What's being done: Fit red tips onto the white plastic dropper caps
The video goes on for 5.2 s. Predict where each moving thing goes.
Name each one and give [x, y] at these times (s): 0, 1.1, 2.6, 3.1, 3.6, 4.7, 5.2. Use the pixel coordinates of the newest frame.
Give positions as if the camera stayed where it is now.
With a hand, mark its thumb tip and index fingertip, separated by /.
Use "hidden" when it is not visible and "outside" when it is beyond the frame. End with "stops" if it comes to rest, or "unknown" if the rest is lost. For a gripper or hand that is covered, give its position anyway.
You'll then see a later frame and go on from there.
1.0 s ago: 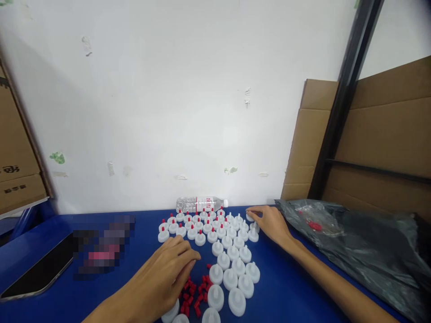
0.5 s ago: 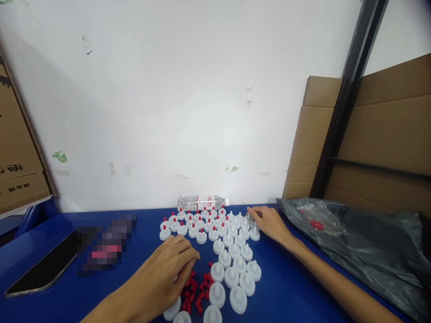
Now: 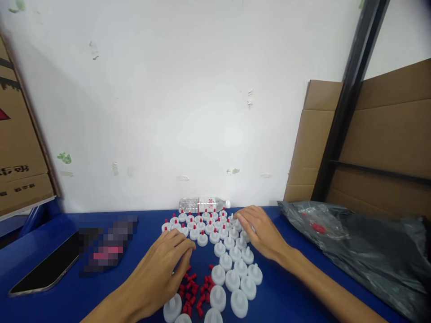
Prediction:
white plastic dropper cap: hidden hidden hidden hidden hidden [222, 254] [237, 224]
left hand: [188, 250]/[196, 255] [186, 250]/[197, 252] [186, 238]/[176, 260] [193, 256]/[202, 258] [190, 253]/[198, 254] [209, 254]/[213, 254] [196, 236]/[190, 251]
right hand: [240, 218]/[233, 222] [233, 223]/[229, 221] [238, 220]/[237, 219] [230, 236]/[221, 224] [234, 229]/[223, 228] [214, 260]/[210, 246] [234, 228]/[230, 222]

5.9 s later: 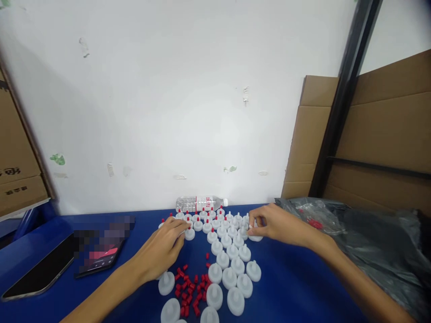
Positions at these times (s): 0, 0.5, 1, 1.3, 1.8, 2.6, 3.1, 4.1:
white plastic dropper cap: [255, 234] [252, 249] stops
white plastic dropper cap: hidden hidden [217, 257] [226, 235] [247, 206] [259, 232] [265, 246] [265, 246]
small red tip: hidden [187, 229] [204, 254] hidden hidden hidden hidden hidden
left hand: [186, 232]/[195, 230] [188, 231]/[189, 233] [208, 257]/[203, 262] [199, 237]/[192, 270] [185, 235]/[184, 239] [179, 230]/[171, 247] [194, 238]/[187, 262] [200, 233]/[208, 233]
right hand: [248, 233]/[255, 234] [242, 211]/[241, 214] [213, 273]/[210, 256] [227, 247]/[218, 236] [244, 210]/[242, 203] [259, 216]/[261, 220] [255, 224]/[261, 234] [245, 221]/[247, 225]

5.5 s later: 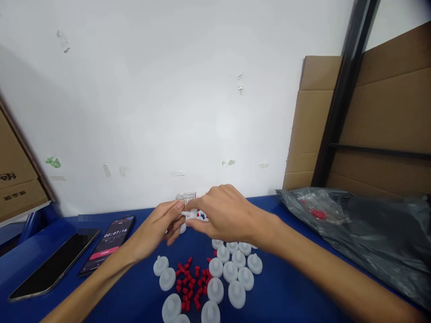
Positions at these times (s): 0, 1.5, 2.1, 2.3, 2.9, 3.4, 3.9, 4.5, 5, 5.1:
white plastic dropper cap: hidden [226, 212] [196, 225] [196, 225] [192, 224] [200, 202] [227, 211] hidden hidden hidden
left hand: [185, 202]/[176, 223] [192, 243]/[195, 252] [193, 229]/[184, 235] [186, 220]/[181, 236] [189, 225]/[188, 238] [176, 212]/[171, 240] [198, 247]/[194, 261] [196, 254]/[200, 259] [194, 246]/[201, 244] [193, 244]/[200, 243]
right hand: [191, 219]/[194, 216] [225, 216]/[227, 211] [195, 230]/[189, 230] [188, 228]/[183, 227] [188, 238]/[184, 224] [203, 207]/[197, 201] [222, 210]/[221, 206] [222, 217]/[222, 213] [218, 211]/[217, 204] [217, 211]/[217, 204]

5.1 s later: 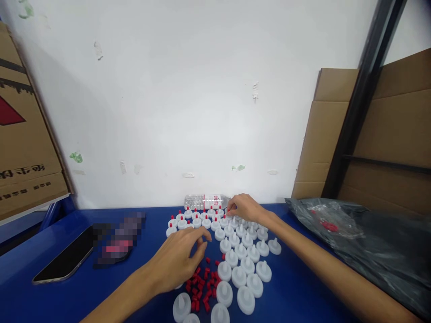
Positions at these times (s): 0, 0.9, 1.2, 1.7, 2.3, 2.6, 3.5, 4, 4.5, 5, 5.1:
white plastic dropper cap: hidden [208, 223] [210, 224] [211, 224] [230, 210] [228, 212] hidden hidden hidden hidden hidden
white plastic dropper cap: hidden hidden hidden hidden hidden hidden hidden [233, 197] [215, 230] [237, 202] [240, 198]
left hand: [205, 243]/[211, 243] [210, 231]/[199, 245] [205, 227]/[198, 242] [203, 225]/[192, 247] [207, 249]/[197, 263] [206, 252]/[200, 261] [199, 241]/[197, 252] [193, 228]/[194, 234] [205, 232]/[202, 236] [193, 214]/[186, 241] [195, 214]/[186, 239]
right hand: [226, 213]/[225, 206] [216, 224]/[203, 222] [208, 234]/[193, 215] [212, 229]/[209, 227] [227, 203]/[229, 200] [226, 212]/[226, 205] [221, 201]/[231, 210] [223, 202]/[230, 201] [220, 238]/[216, 227] [237, 203]/[236, 211] [240, 195]/[237, 197]

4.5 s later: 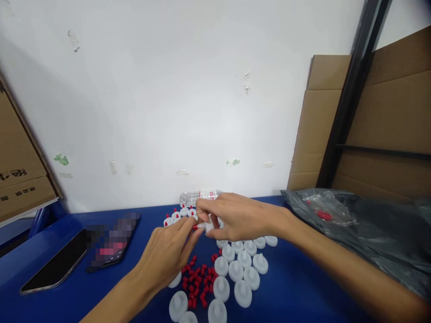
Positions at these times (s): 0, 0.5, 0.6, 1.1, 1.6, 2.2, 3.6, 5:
white plastic dropper cap: [207, 227] [231, 197] [234, 193] hidden hidden hidden hidden hidden
left hand: [198, 230]/[196, 234] [185, 212]/[178, 241] [186, 212]/[178, 238] [195, 237]/[194, 248] [192, 241]/[200, 246] [196, 237]/[201, 241] [196, 231]/[187, 246] [191, 227]/[193, 233]
right hand: [213, 235]/[208, 224] [230, 198]/[229, 206] [234, 190]/[231, 192] [225, 204]/[227, 204] [233, 201]/[224, 203] [218, 211]/[219, 207] [217, 199]/[213, 195] [211, 207]/[207, 205]

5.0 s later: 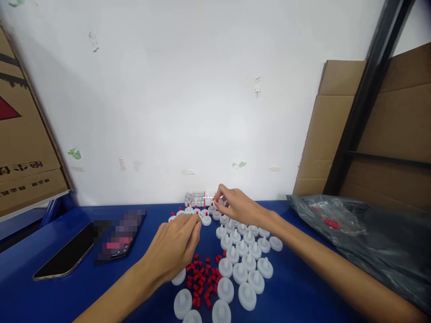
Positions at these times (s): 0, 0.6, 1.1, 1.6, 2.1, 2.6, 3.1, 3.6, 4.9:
white plastic dropper cap: [220, 203] [203, 216] [219, 205] hidden hidden hidden hidden hidden hidden
white plastic dropper cap: hidden hidden hidden hidden [217, 211] [206, 224] [213, 212] [208, 221] hidden
left hand: [199, 226]/[200, 233] [196, 218]/[196, 228] [201, 238]/[200, 246] [187, 217]/[187, 224] [189, 225]/[190, 227] [198, 221]/[196, 226] [205, 234]/[192, 252] [200, 223]/[198, 231] [179, 210]/[177, 220]
right hand: [217, 207]/[213, 205] [200, 227]/[195, 214] [214, 204]/[216, 202] [212, 220]/[215, 223] [211, 209]/[210, 213] [197, 238]/[198, 232] [208, 219]/[203, 214] [201, 233]/[189, 207] [201, 219]/[198, 205]

